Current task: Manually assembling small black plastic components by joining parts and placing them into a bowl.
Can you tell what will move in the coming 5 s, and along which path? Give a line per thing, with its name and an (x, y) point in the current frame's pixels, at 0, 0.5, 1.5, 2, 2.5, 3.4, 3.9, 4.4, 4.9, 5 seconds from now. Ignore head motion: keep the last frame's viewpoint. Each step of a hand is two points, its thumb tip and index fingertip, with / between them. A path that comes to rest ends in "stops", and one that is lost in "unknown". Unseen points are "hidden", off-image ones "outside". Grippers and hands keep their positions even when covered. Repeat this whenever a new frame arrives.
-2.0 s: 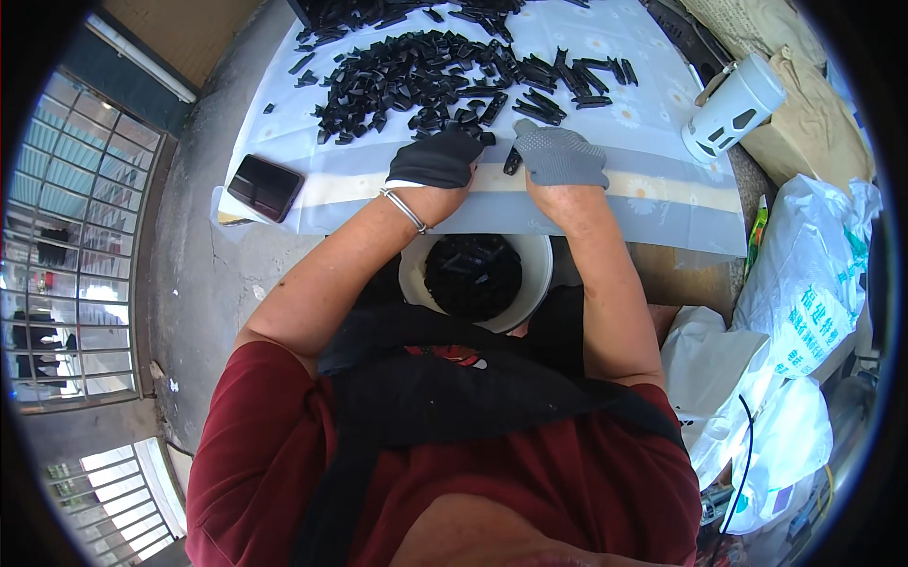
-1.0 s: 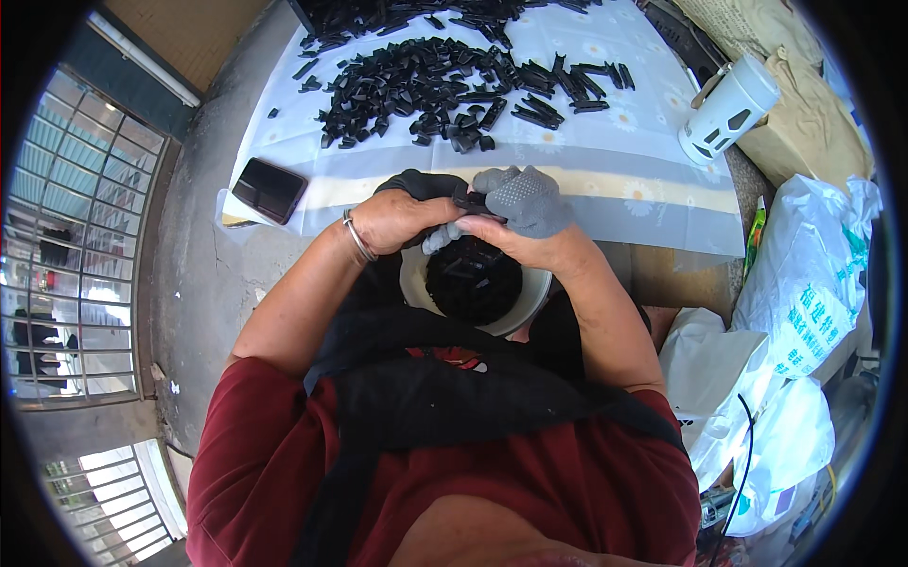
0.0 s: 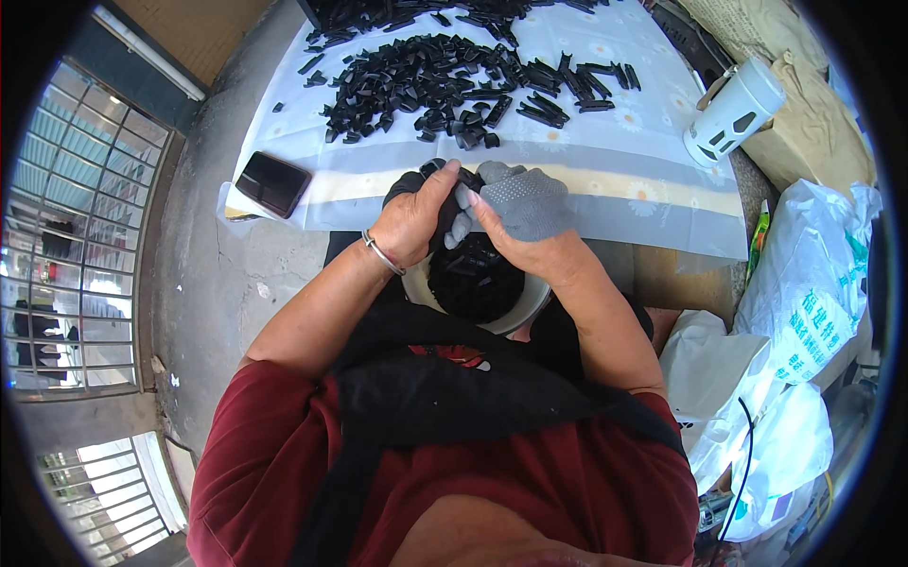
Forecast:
long black plastic clip: (539, 116) (539, 116) (517, 149) (469, 184) (471, 181) (464, 202) hidden hidden hidden hidden
long black plastic clip: hidden hidden hidden (532, 146) (532, 146) (532, 146) (519, 149) (503, 153) (471, 177) (478, 165)
left hand: (446, 170)/(467, 188) (373, 145)/(386, 160) (443, 190)/(450, 180) (462, 175)/(483, 182) (461, 172)/(478, 183) (458, 185)/(453, 202) (466, 144)/(464, 125) (443, 167)/(453, 143) (458, 170)/(469, 182) (448, 158)/(467, 171)
right hand: (474, 199)/(481, 186) (523, 157)/(534, 148) (518, 166)/(508, 138) (464, 203)/(476, 176) (473, 198)/(481, 177) (467, 219)/(478, 204) (522, 167)/(534, 151) (500, 173)/(495, 147) (470, 189)/(481, 165) (481, 187)/(491, 163)

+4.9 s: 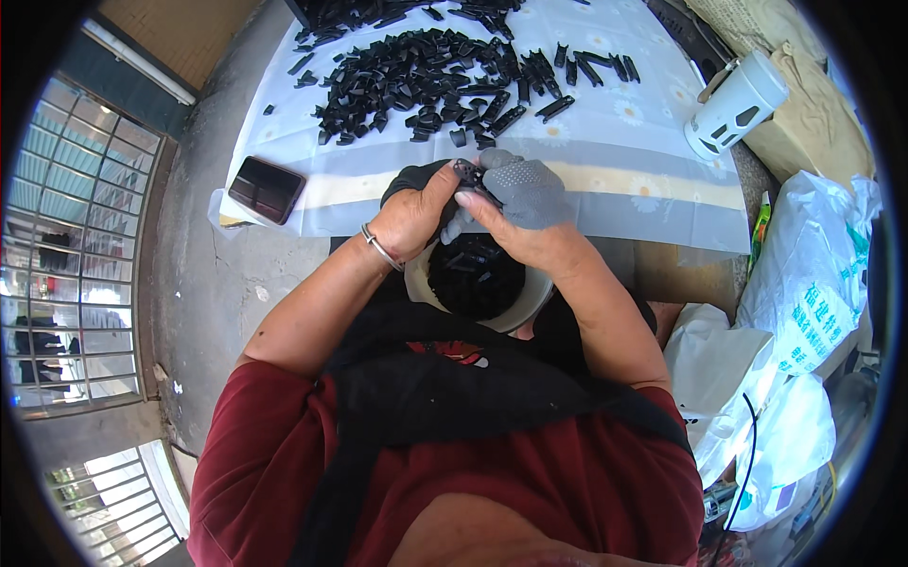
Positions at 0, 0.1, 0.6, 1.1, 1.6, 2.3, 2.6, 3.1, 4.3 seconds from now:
long black plastic clip: (506, 119) (506, 119) (506, 119) (506, 119) (524, 126) (472, 177) (476, 172) (477, 177) (475, 183)
small black plastic cap: (458, 137) (458, 137) (458, 137) (458, 137) (458, 153) (458, 177) (464, 168) (460, 170) (459, 176)
left hand: (458, 170)/(469, 181) (448, 158)/(467, 170) (453, 159)/(460, 188) (447, 167)/(433, 161) (442, 144)/(442, 119) (458, 188)/(468, 174) (470, 176)/(467, 182) (450, 147)/(465, 181) (454, 150)/(454, 190)
right hand: (472, 190)/(482, 165) (484, 188)/(492, 163) (491, 196)/(505, 191) (506, 145)/(519, 145) (538, 139)/(544, 136) (476, 195)/(478, 163) (474, 190)/(480, 163) (488, 195)/(494, 170) (486, 204)/(502, 183)

